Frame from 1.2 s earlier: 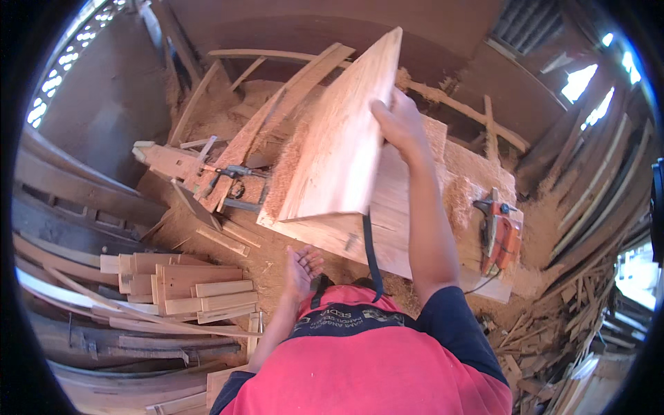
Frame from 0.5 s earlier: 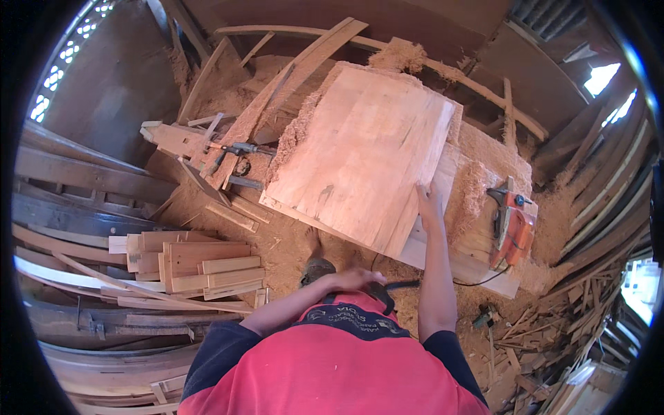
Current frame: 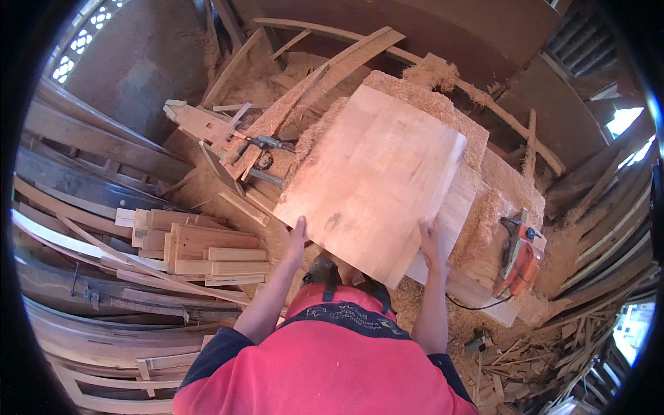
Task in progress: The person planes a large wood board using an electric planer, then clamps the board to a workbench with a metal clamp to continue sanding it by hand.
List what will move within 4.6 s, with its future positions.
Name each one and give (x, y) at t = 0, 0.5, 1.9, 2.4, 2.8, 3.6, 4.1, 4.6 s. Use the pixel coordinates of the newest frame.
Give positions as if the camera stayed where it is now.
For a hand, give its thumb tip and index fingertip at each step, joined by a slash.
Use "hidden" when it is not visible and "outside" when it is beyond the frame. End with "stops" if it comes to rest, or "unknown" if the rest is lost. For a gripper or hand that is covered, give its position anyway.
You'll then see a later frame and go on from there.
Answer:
large pale wood board: (370, 183) (373, 179) (382, 183) (383, 184) (390, 189) (377, 178) stops
metal clamp with gray handle: (267, 142) (267, 142) (267, 142) (267, 142) (267, 142) (296, 131) (296, 151) (304, 154)
left hand: (301, 215)/(293, 214) (289, 214)/(284, 212) (288, 210)/(290, 194) (288, 204)/(290, 195) (274, 172)/(281, 180) (263, 99)/(254, 109) (269, 119)/(262, 128) (286, 123)/(279, 131)
right hand: (423, 221)/(427, 214) (425, 213)/(431, 204) (401, 251)/(428, 253) (402, 249)/(427, 250) (414, 250)/(429, 254) (287, 111)/(301, 107) (282, 124)/(291, 128) (291, 133)/(302, 138)

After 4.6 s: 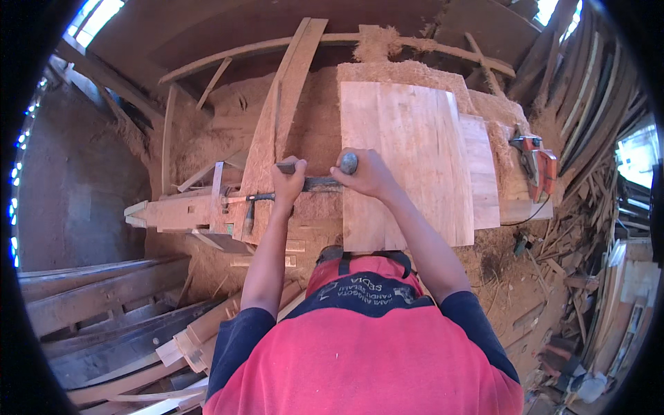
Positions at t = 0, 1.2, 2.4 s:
left hand: (302, 161)/(300, 174) (318, 153)/(318, 161) (315, 153)/(314, 165)
right hand: (335, 169)/(346, 168) (366, 174)/(370, 148) (358, 176)/(365, 154)

